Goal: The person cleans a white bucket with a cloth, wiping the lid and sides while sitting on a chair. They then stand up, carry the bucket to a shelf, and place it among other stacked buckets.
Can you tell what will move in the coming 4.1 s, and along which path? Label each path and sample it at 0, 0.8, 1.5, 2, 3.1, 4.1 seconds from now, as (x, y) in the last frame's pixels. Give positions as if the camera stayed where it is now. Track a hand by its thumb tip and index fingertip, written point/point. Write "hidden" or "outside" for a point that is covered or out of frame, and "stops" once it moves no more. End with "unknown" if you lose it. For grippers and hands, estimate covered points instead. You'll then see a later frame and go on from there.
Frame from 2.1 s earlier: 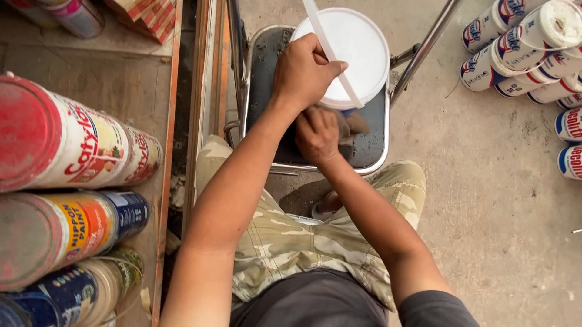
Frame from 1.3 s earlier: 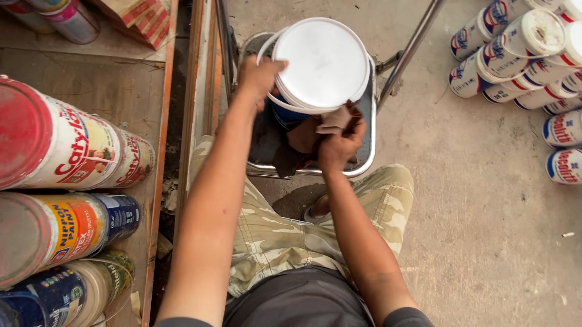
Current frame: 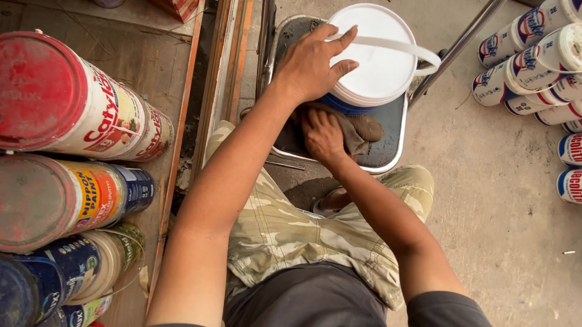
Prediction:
white Decolith paint bucket: (369, 58) (361, 57) (364, 55) (366, 58) (369, 73) (363, 64)
brown cloth rag: (356, 130) (327, 124) (342, 119) (344, 103) (384, 144) (420, 137)
left hand: (356, 63)/(354, 28) (353, 56)/(338, 37) (346, 54)/(318, 61) (345, 60)/(324, 60) (353, 43)/(336, 29) (359, 59)/(374, 59)
right hand: (308, 128)/(303, 113) (333, 125)/(334, 113) (348, 117)/(347, 97) (307, 98)/(306, 80) (409, 98)/(414, 83) (377, 21)/(363, 21)

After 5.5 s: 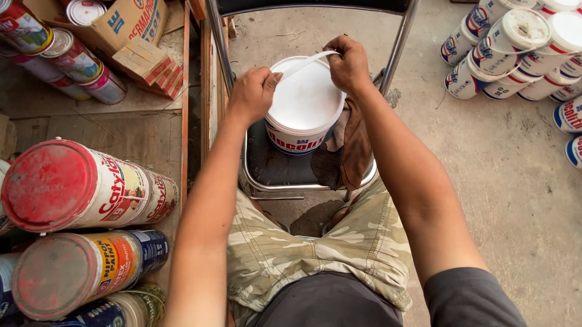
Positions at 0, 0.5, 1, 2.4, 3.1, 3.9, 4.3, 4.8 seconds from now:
white Decolith paint bucket: (303, 102) (302, 104) (342, 80) outside outside hidden hidden hidden
left hand: (279, 74)/(267, 90) (275, 69)/(277, 94) (324, 46)/(307, 76) outside outside unknown
right hand: (331, 53)/(325, 51) (325, 76)/(331, 86) (367, 84)/(378, 95) outside outside outside unknown

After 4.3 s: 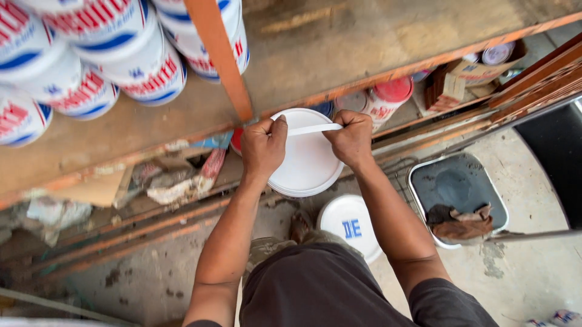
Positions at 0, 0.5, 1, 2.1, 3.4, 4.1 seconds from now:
white Decolith paint bucket: (303, 153) (323, 47) (313, 11) (308, 8) outside (311, 6)
left hand: (278, 118)/(279, 140) outside outside outside outside outside
right hand: (325, 127)/(333, 132) outside outside outside outside outside

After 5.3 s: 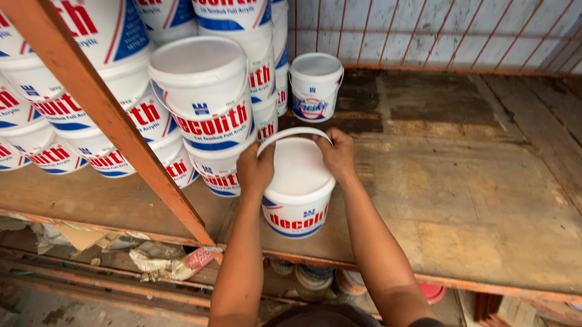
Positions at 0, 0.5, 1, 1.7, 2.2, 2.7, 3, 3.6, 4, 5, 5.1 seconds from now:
white Decolith paint bucket: (296, 183) (299, 189) (300, 178) (298, 128) (248, 46) outside (214, 6) (218, 7) (215, 12) (206, 9) (202, 4)
left hand: (273, 141)/(273, 157) (267, 140)/(268, 158) (261, 102)/(258, 136) (240, 32)/(236, 84) outside outside outside outside outside outside outside
right hand: (317, 135)/(323, 143) (321, 134)/(326, 149) (335, 97)/(344, 118) (349, 16)/(352, 44) outside outside outside outside outside outside outside

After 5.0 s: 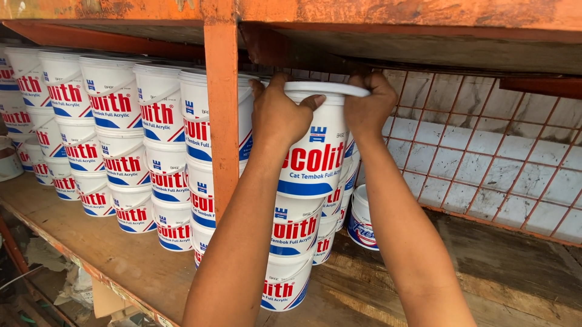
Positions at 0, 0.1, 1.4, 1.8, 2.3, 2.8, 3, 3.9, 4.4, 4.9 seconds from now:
white Decolith paint bucket: (314, 145) (313, 142) (307, 133) (306, 130) (298, 129) (298, 126) (298, 129) (296, 157) hidden hidden
left hand: (318, 99)/(290, 79) (306, 100)/(291, 81) (298, 107)/(286, 76) (297, 129)/(299, 85) (283, 167)/(277, 132) (305, 174)/(291, 136) (312, 184)/(297, 147) (321, 255)/(320, 236) (312, 298)/(310, 283) outside
right hand: (356, 78)/(353, 89) (344, 84)/(347, 97) (313, 112)/(317, 88) (317, 117)/(320, 96) (317, 142)/(318, 137) (326, 158)/(332, 141) (328, 165)/(335, 147) (323, 245)/(327, 230) (314, 286)/(316, 271) outside

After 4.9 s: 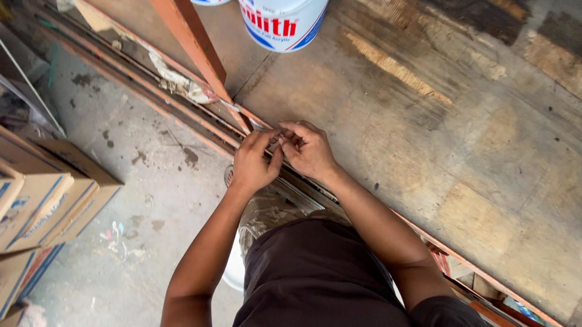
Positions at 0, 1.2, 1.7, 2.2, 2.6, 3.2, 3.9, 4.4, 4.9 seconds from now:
left hand: (280, 147)/(279, 134) (216, 195)/(216, 199) (243, 154)/(238, 159) (208, 176)/(200, 171) outside outside outside outside outside
right hand: (283, 139)/(280, 124) (225, 169)/(231, 167) (241, 147)/(252, 148) (200, 176)/(200, 168) outside outside outside outside outside

